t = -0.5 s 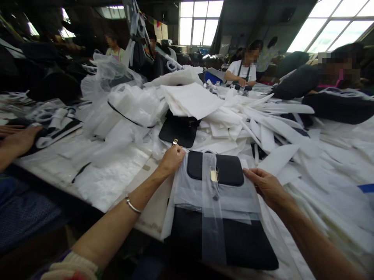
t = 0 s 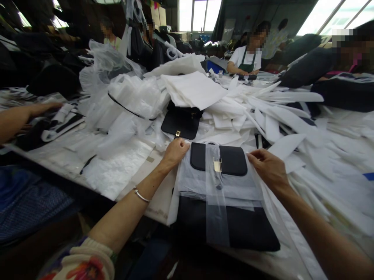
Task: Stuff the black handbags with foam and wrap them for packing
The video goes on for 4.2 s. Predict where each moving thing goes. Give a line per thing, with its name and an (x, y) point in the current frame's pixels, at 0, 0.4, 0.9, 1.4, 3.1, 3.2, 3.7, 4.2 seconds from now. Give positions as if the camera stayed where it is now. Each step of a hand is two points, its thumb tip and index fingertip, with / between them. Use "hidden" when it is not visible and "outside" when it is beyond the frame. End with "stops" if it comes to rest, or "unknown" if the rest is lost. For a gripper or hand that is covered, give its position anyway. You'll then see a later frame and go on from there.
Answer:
black handbag in translucent wrap: (222, 194) (221, 194) (222, 198) (219, 204) (209, 214) (206, 216) (203, 222) (204, 219)
left hand: (188, 143)/(184, 149) (187, 143)/(185, 149) (190, 199)/(197, 189) (199, 215)/(201, 205) (172, 194)/(173, 171) (175, 188)/(175, 171) (174, 188)/(169, 166) (182, 159)/(177, 163)
right hand: (245, 153)/(248, 157) (246, 151)/(248, 155) (250, 196)/(240, 187) (226, 233)/(216, 205) (245, 215)/(239, 204) (243, 208)/(236, 199) (219, 189)/(200, 181) (241, 175)/(238, 171)

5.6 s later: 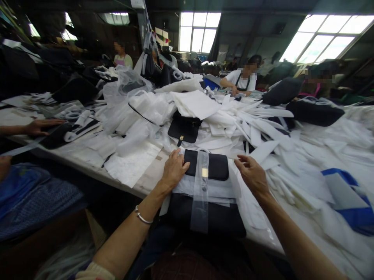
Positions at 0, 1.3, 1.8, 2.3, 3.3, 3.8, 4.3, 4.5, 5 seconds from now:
black handbag in translucent wrap: (205, 193) (193, 191) (193, 184) (193, 185) (194, 182) (200, 189) (203, 193) stops
black leather tag with strap: hidden hidden hidden hidden hidden hidden (275, 138) (270, 131) (221, 170)
left hand: (188, 163)/(186, 163) (207, 147)/(200, 151) (212, 147)/(203, 151) (207, 149)/(203, 151) (205, 149)/(199, 152) (205, 148)/(201, 152) (207, 138)/(206, 140) (222, 141)/(219, 145) (217, 147)/(217, 158)
right hand: (235, 160)/(237, 158) (269, 201)/(263, 199) (277, 206)/(279, 204) (298, 201)/(301, 199) (256, 151)/(254, 153) unknown

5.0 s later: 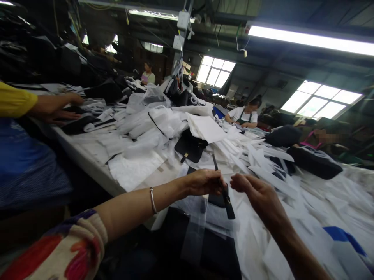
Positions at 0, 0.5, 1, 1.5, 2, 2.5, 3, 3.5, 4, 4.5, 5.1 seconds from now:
black handbag in translucent wrap: (202, 229) (201, 217) (202, 218) (204, 205) (203, 189) (203, 189) (203, 189) (204, 193) (204, 195) (203, 201) (203, 201)
black leather tag with strap: (225, 194) (217, 193) (216, 190) (230, 180) (222, 178) (195, 182) (200, 184) (202, 190) (199, 190) (198, 181) (195, 174)
left hand: (225, 171)/(223, 181) (208, 165)/(206, 170) (205, 173)/(205, 174) (204, 170)/(206, 171) (212, 164)/(214, 165) (216, 162)/(219, 161) (213, 162)/(219, 160) (208, 172)/(202, 173) (207, 172)/(206, 170) (205, 168)/(206, 166) (203, 168)/(205, 167)
right hand: (231, 178)/(227, 181) (214, 167)/(213, 170) (209, 169)/(210, 170) (211, 170)/(213, 170) (211, 157)/(211, 162) (208, 163)/(208, 166) (209, 164)/(211, 168) (209, 171)/(209, 172) (206, 169)/(204, 169) (205, 169)/(200, 166) (204, 174)/(199, 171)

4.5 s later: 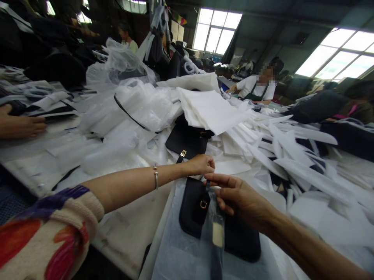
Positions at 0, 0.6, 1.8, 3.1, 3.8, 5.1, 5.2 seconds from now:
black leather tag with strap: (203, 202) (198, 191) (217, 167) (221, 171) (215, 172) (217, 168) (218, 168)
left hand: (213, 173)/(214, 170) (210, 176)/(213, 173) (224, 158)/(219, 159) (226, 165)/(219, 165) (216, 164)/(213, 166) (217, 174)/(215, 171) (220, 170)/(216, 169)
right hand: (215, 192)/(206, 178) (213, 194)/(205, 191) (215, 162)/(213, 167) (224, 166)/(220, 161) (223, 170)/(218, 166) (222, 161)/(221, 160) (222, 159)/(222, 159)

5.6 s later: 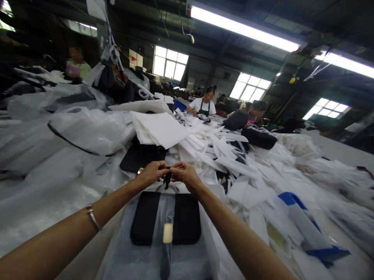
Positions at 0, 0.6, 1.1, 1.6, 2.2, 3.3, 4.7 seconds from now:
black leather tag with strap: (168, 177) (167, 175) (168, 176) (168, 178) (171, 173) (170, 196) (165, 229)
right hand: (170, 169)/(173, 169) (167, 182)/(168, 180) (174, 178)/(177, 176) (167, 179)/(170, 177) (167, 177)/(168, 176) (170, 194)/(164, 194) (202, 233)/(203, 209)

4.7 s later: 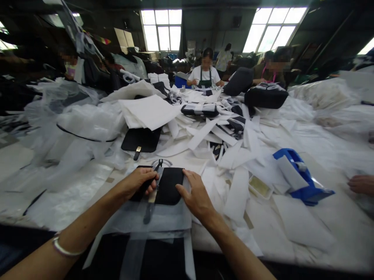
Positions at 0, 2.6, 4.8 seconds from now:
black leather tag with strap: (147, 184) (148, 185) (139, 170)
left hand: (160, 173)/(158, 178) (159, 173)/(158, 178) (147, 165)/(146, 168)
right hand: (178, 185)/(181, 170) (253, 171)/(252, 171) (153, 175)/(155, 173)

